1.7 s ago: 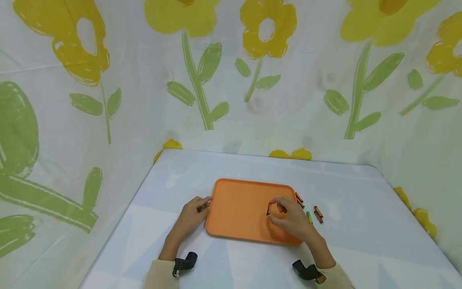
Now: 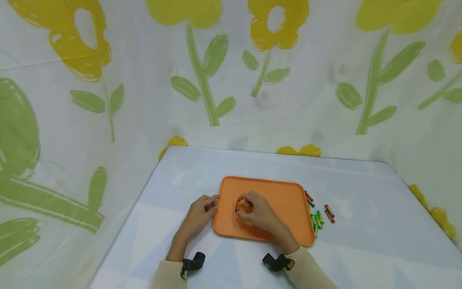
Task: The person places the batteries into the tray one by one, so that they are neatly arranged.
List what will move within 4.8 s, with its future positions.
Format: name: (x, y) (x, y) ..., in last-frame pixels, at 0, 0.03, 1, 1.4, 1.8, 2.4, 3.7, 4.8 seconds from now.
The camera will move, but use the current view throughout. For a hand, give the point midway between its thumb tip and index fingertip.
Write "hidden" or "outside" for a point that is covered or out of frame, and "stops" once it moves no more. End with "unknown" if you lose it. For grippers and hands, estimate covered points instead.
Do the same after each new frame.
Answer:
red and black battery: (238, 206) (236, 206) (223, 204) (221, 202) (221, 203) (227, 203) stops
right hand: (236, 209) (235, 209) (221, 206) (219, 205) (219, 205) (222, 203) (280, 213) (330, 216)

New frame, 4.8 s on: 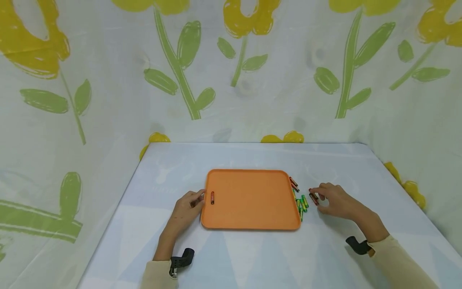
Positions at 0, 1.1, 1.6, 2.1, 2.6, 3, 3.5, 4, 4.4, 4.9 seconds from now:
black and orange battery: (313, 198) (299, 194) (279, 195) (260, 195) (246, 195) (235, 196) (227, 196) (222, 197) (218, 197) (216, 196)
right hand: (313, 201) (299, 199) (279, 200) (260, 200) (245, 201) (234, 201) (227, 201) (220, 200) (217, 200) (214, 201)

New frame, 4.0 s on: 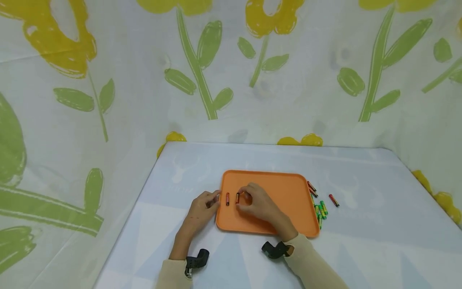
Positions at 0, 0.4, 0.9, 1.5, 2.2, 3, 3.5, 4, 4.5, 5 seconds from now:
right hand: (236, 202) (232, 202) (230, 202) (231, 199) (264, 199) (322, 199) (335, 201) (335, 202) (334, 203) (331, 205)

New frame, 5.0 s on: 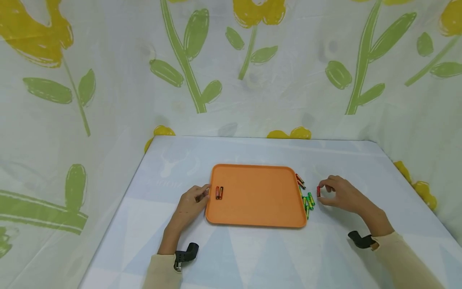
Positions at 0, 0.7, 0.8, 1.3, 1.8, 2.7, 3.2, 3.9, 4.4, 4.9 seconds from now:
red and black battery: (318, 192) (291, 190) (287, 190) (272, 191) (259, 192) (242, 193) (235, 192) (228, 192) stops
right hand: (318, 196) (291, 195) (287, 196) (273, 197) (258, 198) (239, 198) (233, 196) (227, 196) stops

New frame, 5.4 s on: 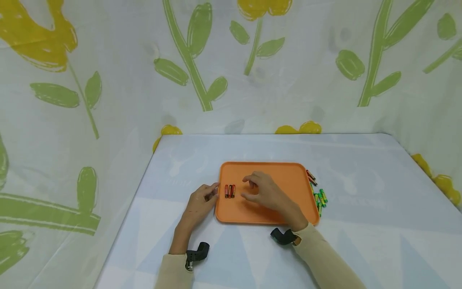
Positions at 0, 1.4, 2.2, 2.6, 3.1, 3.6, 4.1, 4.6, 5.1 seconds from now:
red and black battery: (313, 181) (313, 181) (313, 181) (312, 180) (312, 180) (313, 180) (307, 181) (298, 182) (284, 186)
right hand: (241, 191) (304, 183) (313, 180) (311, 181) (311, 184) (313, 185) (307, 185) (298, 187) (284, 190)

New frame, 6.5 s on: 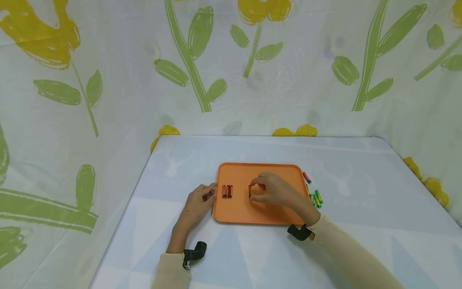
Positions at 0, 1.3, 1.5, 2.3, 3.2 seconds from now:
red and black battery: (250, 191) (236, 190) stops
right hand: (249, 195) (235, 194) (235, 194) (242, 191) (295, 178)

